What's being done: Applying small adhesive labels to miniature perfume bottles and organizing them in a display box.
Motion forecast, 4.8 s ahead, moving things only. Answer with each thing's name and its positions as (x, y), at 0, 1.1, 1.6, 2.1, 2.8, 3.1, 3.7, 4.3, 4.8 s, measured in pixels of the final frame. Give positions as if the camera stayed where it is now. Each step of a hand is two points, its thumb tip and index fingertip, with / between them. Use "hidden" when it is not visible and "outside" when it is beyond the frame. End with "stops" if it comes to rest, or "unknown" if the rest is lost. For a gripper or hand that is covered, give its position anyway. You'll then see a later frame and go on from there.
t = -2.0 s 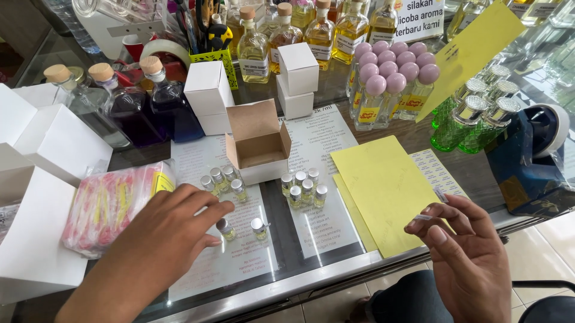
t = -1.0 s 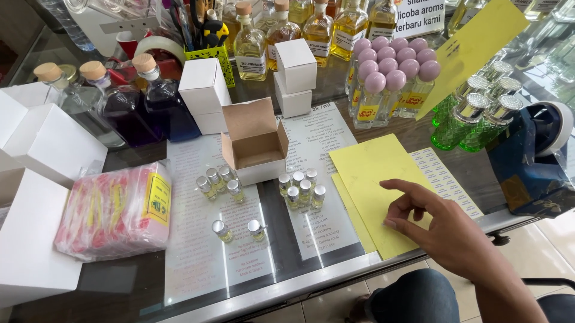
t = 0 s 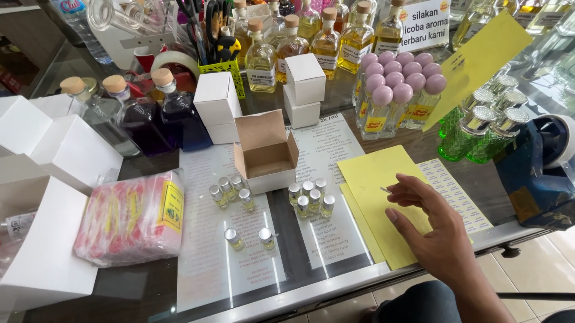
small white box of mini perfume bottles: (217, 99) (260, 56) (328, 242) (323, 243) (327, 240) (322, 240) (322, 240) (324, 248) (325, 242)
small white adhesive label: (385, 189) (404, 180) (357, 194) (300, 210) (276, 224) (275, 231) (349, 128) (401, 217) (396, 201)
small white adhesive label: hidden hidden hidden hidden hidden hidden hidden (396, 196) (376, 172)
right hand: (391, 213)/(399, 175) (409, 208)/(419, 174) (366, 256)/(366, 210) (338, 256)/(309, 211) (343, 263)/(286, 222) (345, 258)/(290, 230) (340, 187)/(355, 139) (350, 231)/(405, 232) (339, 237)/(398, 202)

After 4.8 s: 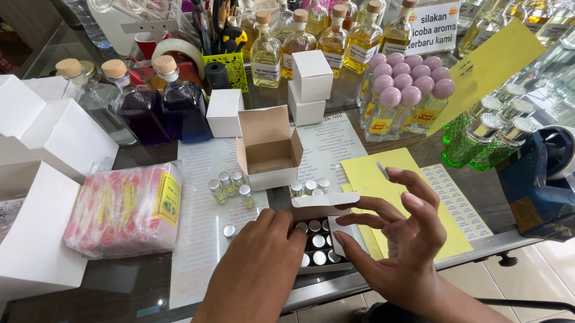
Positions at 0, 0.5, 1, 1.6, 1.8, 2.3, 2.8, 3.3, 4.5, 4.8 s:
small white box of mini perfume bottles: (323, 240) (330, 237) (330, 239) (331, 239) (326, 243) (312, 239) stops
mini perfume bottle with silver cap: hidden hidden hidden hidden (307, 235) (299, 261) (279, 278) (267, 283) (253, 225) (263, 232)
small white adhesive label: (401, 201) (396, 183) (396, 180) (397, 176) (419, 178) (371, 204) (309, 252) (295, 255) (283, 236) (278, 251)
small white adhesive label: (383, 170) (380, 168) (376, 169) (376, 167) (380, 174) (331, 202) (324, 198) (299, 213) (293, 195) (279, 203)
left hand: (285, 251)/(294, 249) (301, 241)/(306, 235) (299, 250)/(312, 247) (297, 236)/(311, 232) (293, 238)/(298, 230) (281, 262)/(297, 249) (274, 256)/(296, 241) (286, 271)/(283, 280) (254, 234)/(248, 186) (264, 247)/(261, 190)
right hand: (340, 235)/(405, 201) (346, 233)/(400, 193) (343, 238)/(396, 192) (352, 237)/(402, 188) (358, 241)/(419, 187) (299, 279)/(379, 211) (331, 247)/(332, 199) (302, 291)/(312, 217) (296, 237)/(301, 199) (285, 245)/(283, 204)

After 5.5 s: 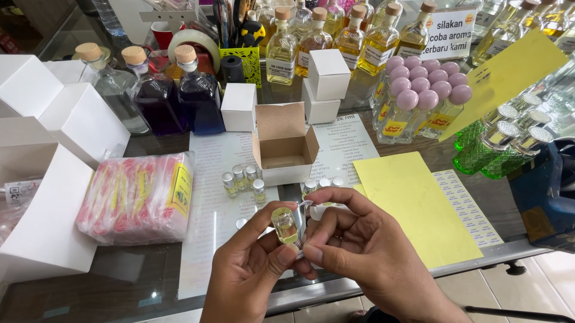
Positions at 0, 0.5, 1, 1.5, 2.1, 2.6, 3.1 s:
mini perfume bottle with silver cap: (287, 230) (283, 226) (282, 208) (276, 175) (292, 184) (282, 177) (226, 216)
small white adhesive label: (305, 204) (304, 189) (302, 177) (293, 144) (286, 114) (300, 103) (371, 167)
left hand: (294, 248)/(294, 205) (289, 242)/(290, 214) (283, 226)/(277, 199) (272, 192)/(268, 160) (272, 188)/(270, 164) (261, 187)/(256, 177) (221, 215)/(222, 214)
right hand: (309, 249)/(308, 201) (303, 245)/(308, 193) (295, 229)/(304, 178) (286, 198)/(297, 148) (286, 207)/(293, 118) (281, 200)/(314, 111) (367, 214)/(382, 168)

